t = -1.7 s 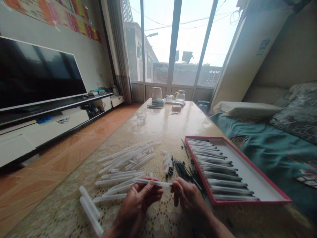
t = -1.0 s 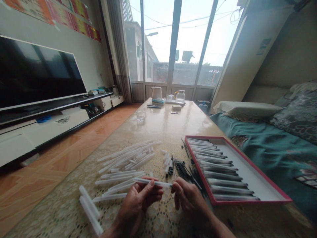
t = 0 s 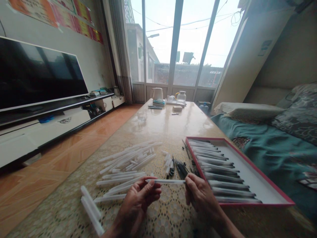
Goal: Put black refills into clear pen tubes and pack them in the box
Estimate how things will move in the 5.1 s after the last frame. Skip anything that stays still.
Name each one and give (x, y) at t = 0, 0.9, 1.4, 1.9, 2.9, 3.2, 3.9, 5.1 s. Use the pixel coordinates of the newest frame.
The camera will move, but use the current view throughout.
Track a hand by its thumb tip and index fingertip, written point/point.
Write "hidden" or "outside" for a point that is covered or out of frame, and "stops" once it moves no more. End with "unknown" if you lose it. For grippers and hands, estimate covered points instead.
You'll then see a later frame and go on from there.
clear pen tube with black refill: (167, 182) (179, 171) (179, 172) (177, 178) (169, 188) (169, 188) (171, 193) (225, 174)
small clear pen cap: hidden (153, 160) (153, 168) (156, 180) (155, 184) (156, 184) (161, 190) hidden
left hand: (155, 182)/(156, 181) (159, 172)/(160, 173) (155, 173)/(158, 172) (160, 184)/(160, 180) (158, 181)/(156, 185) (158, 181)/(157, 185) (163, 189)/(162, 191) (163, 185)/(163, 184)
right hand: (184, 176)/(187, 193) (185, 179)/(182, 182) (186, 180)/(181, 181) (186, 187)/(183, 190) (182, 197)/(180, 200) (181, 195)/(180, 199) (176, 195)/(179, 203) (227, 171)/(223, 170)

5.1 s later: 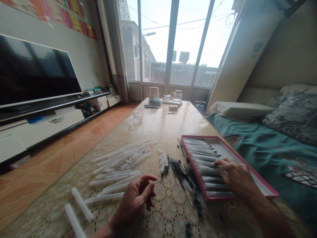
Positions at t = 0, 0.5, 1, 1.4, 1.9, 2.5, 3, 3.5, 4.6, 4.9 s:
clear pen tube: (75, 221) (75, 221) (80, 227) (97, 213) (135, 185) (135, 188) (135, 195) (141, 193) (132, 173) (135, 175)
clear pen tube: (82, 204) (82, 204) (84, 212) (97, 203) hidden hidden hidden hidden hidden hidden
clear pen tube: (105, 198) (105, 198) (105, 198) (114, 203) (146, 180) (147, 179) (147, 179) (147, 179) hidden hidden
black pen refill: hidden hidden hidden hidden hidden hidden hidden (183, 176) (167, 178) (164, 181)
left hand: (157, 183)/(157, 182) (155, 205)/(160, 205) (85, 203)/(90, 204) (91, 206)/(101, 198) (128, 185)/(132, 189) (128, 188)/(131, 185) (125, 195)/(130, 196) (129, 191)/(139, 191) (130, 172)/(129, 170) (134, 174)/(135, 171)
right hand: (219, 168)/(215, 166) (181, 181)/(180, 186) (183, 181)/(182, 188) (183, 180)/(183, 187) (183, 180)/(181, 187) (178, 182)/(178, 185) (182, 182)/(180, 185) (183, 181)/(180, 183) (181, 185)/(176, 186) (179, 185)/(174, 186)

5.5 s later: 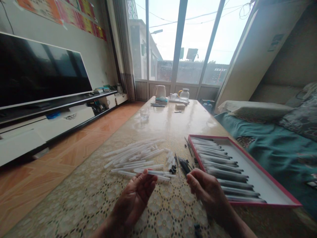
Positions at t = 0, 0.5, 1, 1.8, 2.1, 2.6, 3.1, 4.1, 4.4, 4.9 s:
black pen refill: (161, 175) (153, 174) (152, 176) (152, 176) (154, 177) stops
small black end plug: hidden hidden (183, 167) (177, 178) (175, 181) stops
left hand: (147, 175)/(148, 171) (146, 175)/(147, 172) (148, 176)/(149, 175) (150, 177)/(149, 174) (154, 179)/(153, 176) (155, 178)/(156, 177) stops
right hand: (189, 179)/(191, 191) (207, 227)/(197, 227) (191, 172)/(183, 173) (179, 179)/(177, 180) (175, 184)/(175, 184) (174, 182)/(174, 182) (174, 182)/(174, 186) (173, 182)/(174, 189) (174, 182)/(174, 188) (174, 182)/(175, 192)

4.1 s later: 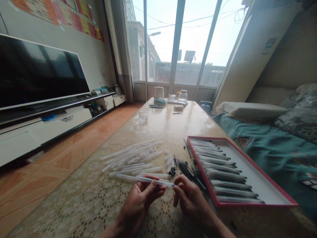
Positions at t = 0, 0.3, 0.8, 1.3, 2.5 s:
clear pen tube: (155, 182) (155, 182) (155, 182) (156, 183) (166, 187)
black pen refill: (156, 182) (156, 182) (156, 182) (156, 183) (166, 187)
left hand: (158, 181)/(158, 180) (157, 182)/(157, 180) (158, 182)/(157, 181) (158, 182)/(158, 182) (165, 188)/(164, 182)
right hand: (173, 185)/(174, 192) (173, 185)/(174, 191) (174, 185)/(175, 195) (176, 182)/(177, 197) (175, 192)/(172, 192)

